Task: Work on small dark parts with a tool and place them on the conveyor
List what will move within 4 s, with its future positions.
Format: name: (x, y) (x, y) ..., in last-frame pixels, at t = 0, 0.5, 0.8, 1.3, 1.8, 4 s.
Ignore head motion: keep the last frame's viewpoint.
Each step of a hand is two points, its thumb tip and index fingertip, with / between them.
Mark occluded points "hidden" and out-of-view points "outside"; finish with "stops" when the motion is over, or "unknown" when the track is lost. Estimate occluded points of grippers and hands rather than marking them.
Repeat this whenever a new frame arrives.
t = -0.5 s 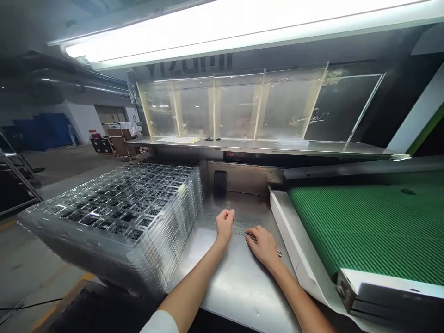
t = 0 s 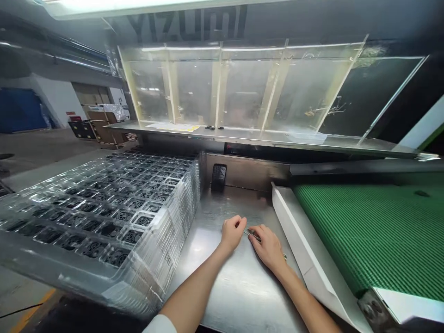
slim metal craft knife: (257, 238) (257, 237) (255, 235) (266, 246) stops
left hand: (244, 219)/(238, 230) (250, 224)/(240, 233) (245, 219)/(237, 229) (240, 215)/(232, 227) (242, 215)/(234, 227) (232, 206)/(241, 219)
right hand: (252, 235)/(249, 232) (254, 236)/(251, 232) (256, 235)/(252, 231) (318, 227)/(312, 228) (422, 196)/(410, 196) unknown

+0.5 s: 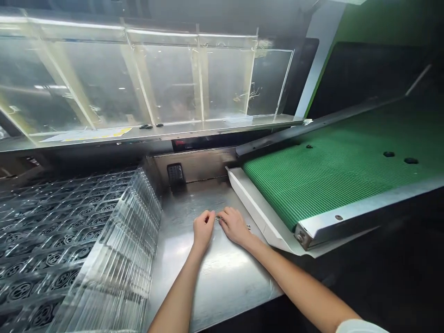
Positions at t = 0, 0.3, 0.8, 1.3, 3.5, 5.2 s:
slim metal craft knife: (223, 219) (221, 219) (232, 223) stops
small black plastic part: (309, 146) (309, 146) (309, 146) hidden hidden (202, 219)
small black plastic part: (411, 160) (411, 160) (411, 160) hidden hidden (390, 167)
left hand: (213, 211)/(208, 224) (208, 209)/(203, 222) (202, 208)/(199, 222) (205, 207)/(200, 221) (194, 202)/(205, 211) (203, 204)/(205, 216)
right hand: (221, 220)/(217, 218) (221, 218)/(217, 217) (255, 196)/(253, 197) (308, 148)/(303, 150) unknown

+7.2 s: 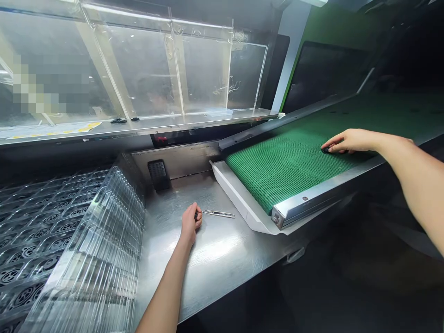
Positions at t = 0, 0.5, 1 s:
small black plastic part: (325, 150) (324, 151) (255, 201)
left hand: (199, 201)/(199, 212) (199, 202)/(199, 212) (188, 197)/(193, 209)
right hand: (326, 150)/(325, 150) (324, 157)/(324, 152) (249, 200)/(248, 199)

